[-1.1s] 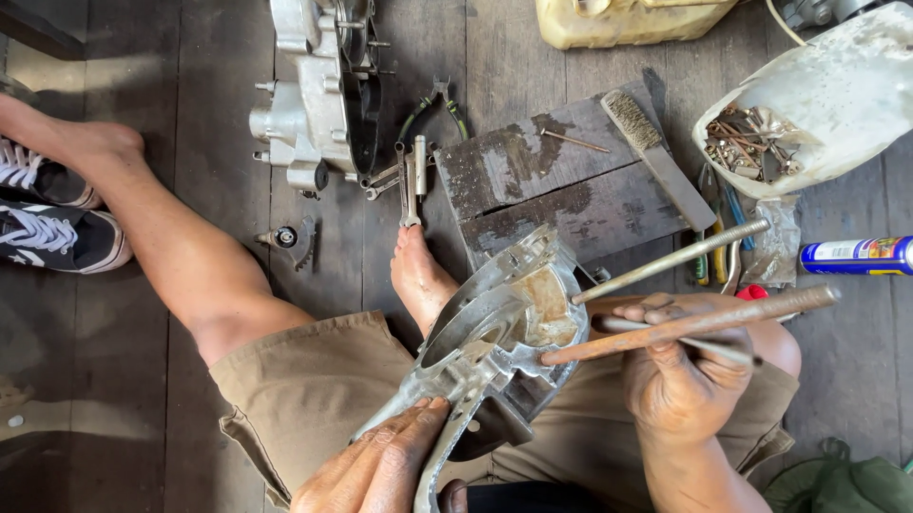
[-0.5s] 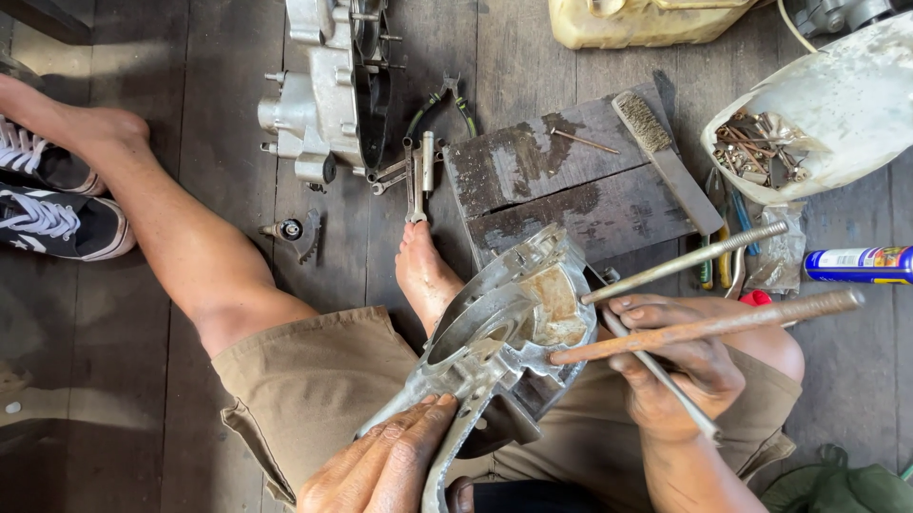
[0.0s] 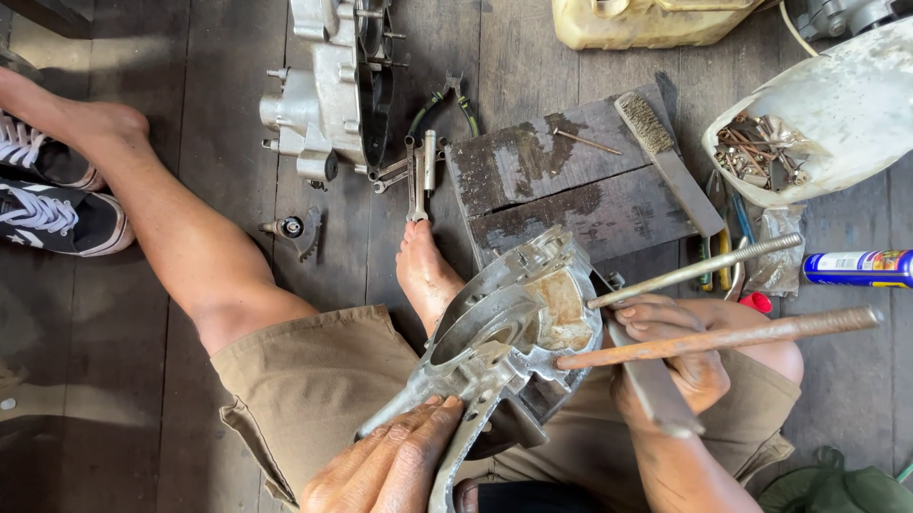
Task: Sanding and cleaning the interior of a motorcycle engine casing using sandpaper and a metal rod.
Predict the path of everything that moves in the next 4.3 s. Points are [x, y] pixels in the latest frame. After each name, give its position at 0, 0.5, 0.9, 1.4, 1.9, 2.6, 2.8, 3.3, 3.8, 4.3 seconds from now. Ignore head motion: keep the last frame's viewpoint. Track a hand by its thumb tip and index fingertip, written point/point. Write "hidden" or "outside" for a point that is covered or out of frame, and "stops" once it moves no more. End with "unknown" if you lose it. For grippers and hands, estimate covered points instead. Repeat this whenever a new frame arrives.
metal engine casing half with two long studs: [511, 338] [512, 345] [502, 332] [506, 337] [506, 346] [497, 334] [493, 333] [483, 332] [492, 335] [509, 341]
folded gray sandpaper: [653, 385] [626, 431] [643, 411] [651, 407] [646, 420] [636, 423] [641, 403] [628, 407] [614, 414] [586, 434]
left hand: outside outside [6, 86]/[4, 64] [4, 84]/[15, 63] [9, 91]/[12, 72] outside outside outside outside/[2, 75] [4, 93]/outside
right hand: [610, 331]/[632, 322] [604, 359]/[619, 367] [611, 363]/[627, 353] [609, 355]/[627, 354] [617, 364]/[629, 351] [611, 357]/[627, 348] [614, 347]/[619, 344] [607, 349]/[618, 338] [607, 356]/[614, 354] [599, 371]/[608, 377]

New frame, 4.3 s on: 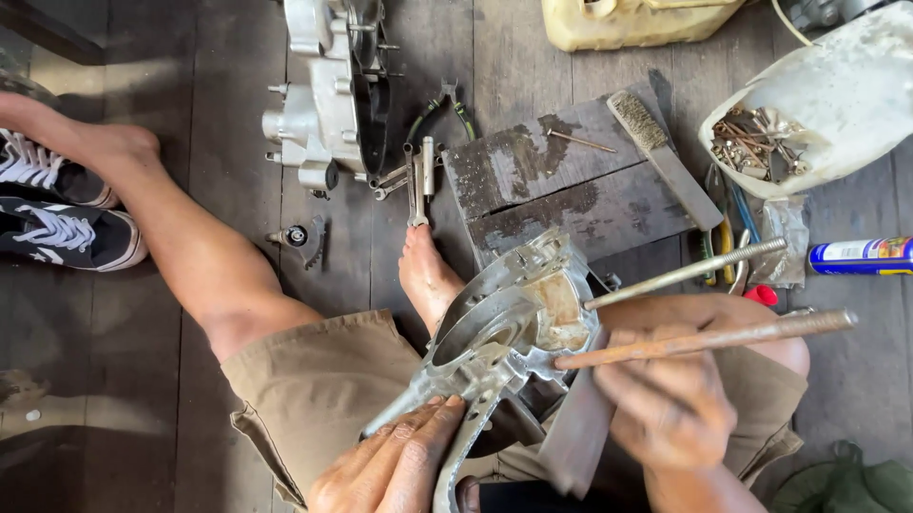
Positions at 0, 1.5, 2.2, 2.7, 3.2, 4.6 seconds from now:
folded gray sandpaper: [579, 427] [605, 357] [592, 379] [583, 379] [579, 392] [597, 377]
left hand: outside outside outside outside [2, 106]/[0, 84] [17, 108]/[26, 84]
right hand: [591, 364]/[598, 369] [585, 332]/[603, 317] [568, 358]/[592, 354] [570, 362]/[574, 358] [578, 425]/[584, 388] [573, 344]/[594, 364]

